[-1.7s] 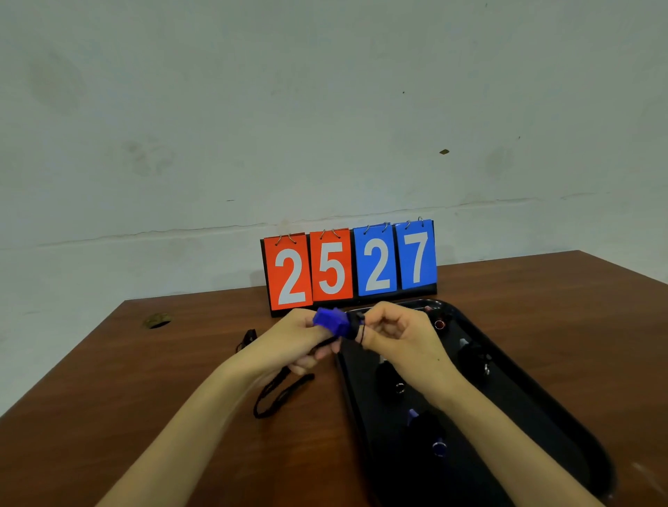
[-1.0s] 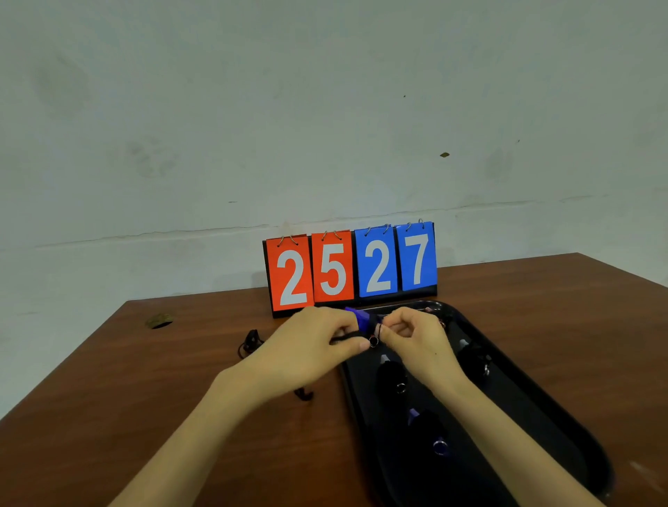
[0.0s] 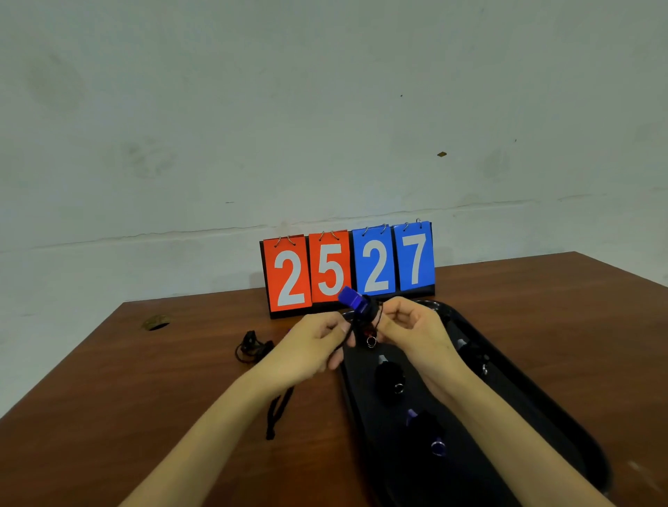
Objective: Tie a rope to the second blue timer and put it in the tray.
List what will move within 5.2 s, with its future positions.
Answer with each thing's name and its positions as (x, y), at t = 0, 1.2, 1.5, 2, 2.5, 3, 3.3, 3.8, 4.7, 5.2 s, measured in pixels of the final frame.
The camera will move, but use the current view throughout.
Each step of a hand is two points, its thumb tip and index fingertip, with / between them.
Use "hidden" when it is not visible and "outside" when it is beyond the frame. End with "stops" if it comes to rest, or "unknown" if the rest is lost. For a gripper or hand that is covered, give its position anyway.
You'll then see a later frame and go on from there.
blue whistle with black cord: (360, 304) (330, 352) (342, 324) (364, 313) (329, 371) (330, 352) (350, 318) (366, 297) (360, 310) (363, 313)
left hand: (350, 320)/(356, 343) (343, 311)/(322, 342) (347, 304)/(342, 347) (361, 328)/(355, 351) (354, 340)/(333, 356) (352, 319)/(344, 342) (339, 314)/(350, 309) (348, 303)/(355, 291) (346, 339)/(352, 312) (350, 320)/(355, 301)
right hand: (370, 318)/(368, 317) (342, 358)/(344, 356) (352, 335)/(354, 338) (377, 322)/(379, 322) (345, 367)/(347, 362) (344, 359)/(346, 357) (356, 337)/(354, 338) (368, 318)/(363, 320) (357, 329)/(352, 334) (355, 336)/(348, 338)

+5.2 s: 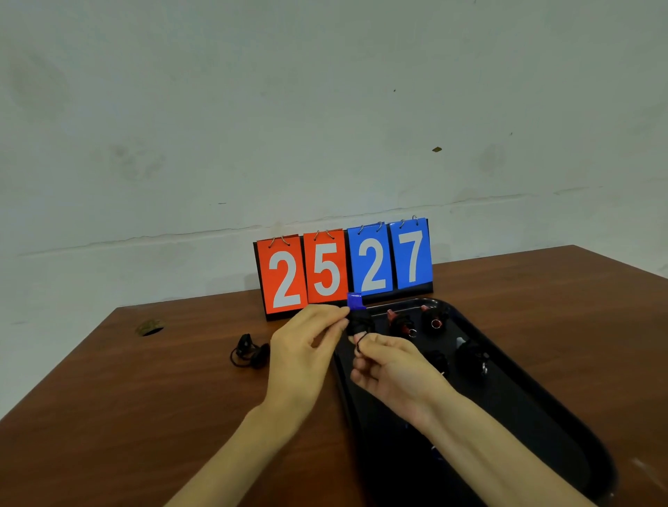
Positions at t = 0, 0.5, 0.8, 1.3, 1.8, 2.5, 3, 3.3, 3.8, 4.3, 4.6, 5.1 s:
blue whistle with black cord: (358, 314) (358, 321) (355, 316) (401, 339) (476, 406) (461, 453) (469, 458) (481, 437) (431, 376) (439, 389) (463, 412) (463, 424)
left hand: (345, 322)/(349, 302) (343, 324)/(353, 327) (349, 329)/(349, 324) (395, 361)/(388, 326) (437, 395)/(460, 386) (441, 448)/(443, 415) (434, 443)/(441, 410) (446, 447)/(453, 403) (405, 380)/(413, 364) (420, 393)/(426, 378) (447, 395)/(458, 378) (365, 318)/(374, 315)
right hand: (350, 337)/(344, 340) (350, 342)/(345, 347) (352, 339)/(346, 344) (412, 358)/(411, 369) (497, 420)/(506, 436) (458, 438)/(450, 397) (457, 479)/(432, 421) (466, 446)/(464, 397) (467, 393)/(458, 370) (458, 415)/(463, 397) (472, 430)/(491, 400) (476, 381)/(481, 359)

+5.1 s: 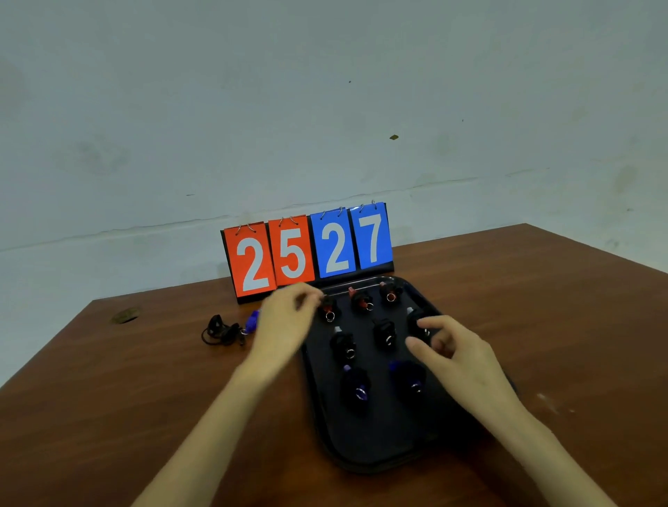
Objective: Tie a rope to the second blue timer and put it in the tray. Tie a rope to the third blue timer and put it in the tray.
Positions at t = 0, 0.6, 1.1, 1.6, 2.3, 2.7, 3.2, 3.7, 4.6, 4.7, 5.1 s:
blue whistle with black cord: (252, 322) (256, 311) (334, 270) (386, 260) (326, 270) (334, 265) (334, 265) (282, 322) (289, 333) (282, 337) (295, 289)
left hand: (317, 292)/(326, 289) (260, 314)/(248, 314) (298, 304)/(301, 288) (246, 318)/(229, 337) (262, 279)/(267, 284) (336, 295)/(338, 294) (315, 305)/(315, 314) (290, 297)/(293, 299) (302, 315)/(299, 313) (297, 308)/(294, 306) (298, 296)/(302, 316)
right hand: (406, 338)/(413, 321) (273, 303)/(277, 306) (342, 253)/(326, 258) (374, 253)/(381, 251) (320, 272)/(320, 266) (332, 271)/(334, 266) (334, 280)/(339, 264) (298, 330)/(292, 319) (308, 336)/(305, 327) (299, 342)/(297, 333) (309, 303)/(308, 294)

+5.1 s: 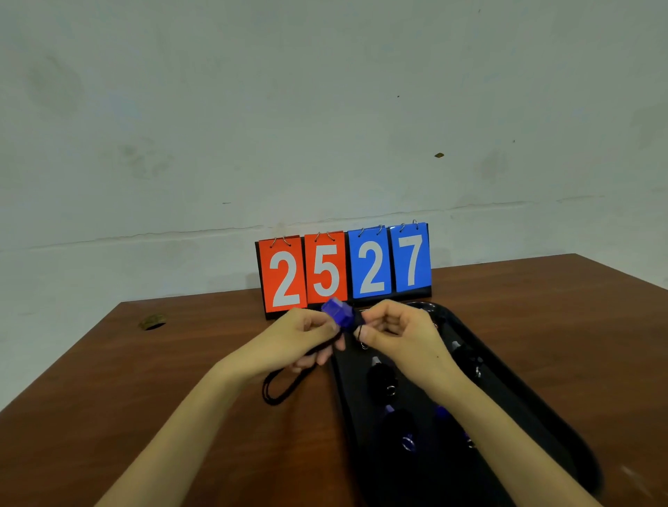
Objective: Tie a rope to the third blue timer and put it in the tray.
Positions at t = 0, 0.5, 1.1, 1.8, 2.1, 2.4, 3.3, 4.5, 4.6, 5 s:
blue whistle with black cord: (341, 315) (356, 330) (328, 342) (355, 336) (323, 379) (330, 345) (333, 371) (328, 354) (326, 361) (327, 361)
left hand: (341, 322)/(345, 345) (357, 344)/(351, 356) (341, 318)/(331, 345) (356, 335)/(341, 356) (351, 334)/(329, 355) (344, 318)/(329, 347) (353, 350)/(343, 348) (314, 354)/(325, 342) (315, 357)/(326, 349) (321, 358)/(329, 352)
right hand: (355, 332)/(356, 323) (367, 339)/(369, 333) (346, 355)/(345, 346) (362, 347)/(362, 340) (341, 382)/(338, 373) (346, 360)/(343, 352) (350, 368)/(347, 361) (345, 361)/(339, 355) (343, 367)/(339, 361) (343, 366)/(339, 361)

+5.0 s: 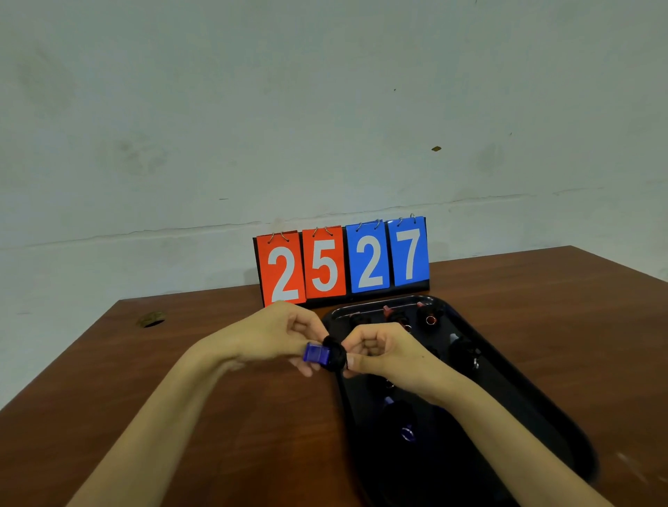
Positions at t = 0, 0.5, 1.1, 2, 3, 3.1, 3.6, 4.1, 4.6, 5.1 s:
blue whistle with black cord: (326, 354) (333, 343) (347, 325) (334, 336) (329, 378) (327, 378) (363, 342) (520, 397) (524, 421) (524, 421)
left hand: (320, 352)/(328, 345) (329, 345)/(331, 338) (336, 321)/(342, 316) (333, 333)/(340, 338) (321, 362)/(330, 366) (321, 361)/(330, 367) (339, 305)/(351, 311) (376, 345)/(387, 352) (334, 359)/(333, 348) (336, 370)/(321, 354)
right hand: (342, 359)/(337, 355) (349, 355)/(344, 351) (361, 340)/(358, 333) (350, 349)/(344, 343) (340, 365)/(335, 356) (340, 367)/(335, 359) (377, 353)/(376, 342) (526, 402)/(537, 411) (538, 373)/(544, 395) (481, 343)/(483, 342)

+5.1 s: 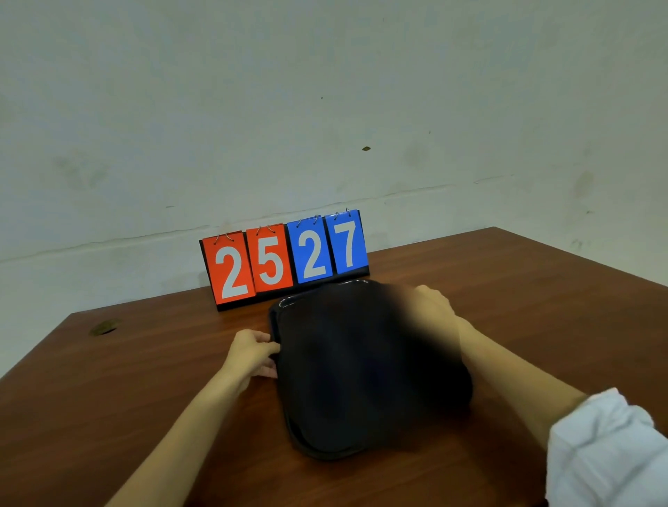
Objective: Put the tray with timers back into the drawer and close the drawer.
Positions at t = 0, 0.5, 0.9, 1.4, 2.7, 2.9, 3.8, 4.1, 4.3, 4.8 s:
black plastic tray: (365, 363) (419, 377) outside outside outside outside outside stops
left hand: (278, 348)/(267, 338) (323, 343)/(329, 340) (591, 444)/(606, 449) outside outside outside outside outside outside outside
right hand: (405, 312)/(407, 311) (500, 319)/(504, 323) outside outside outside outside outside outside outside outside

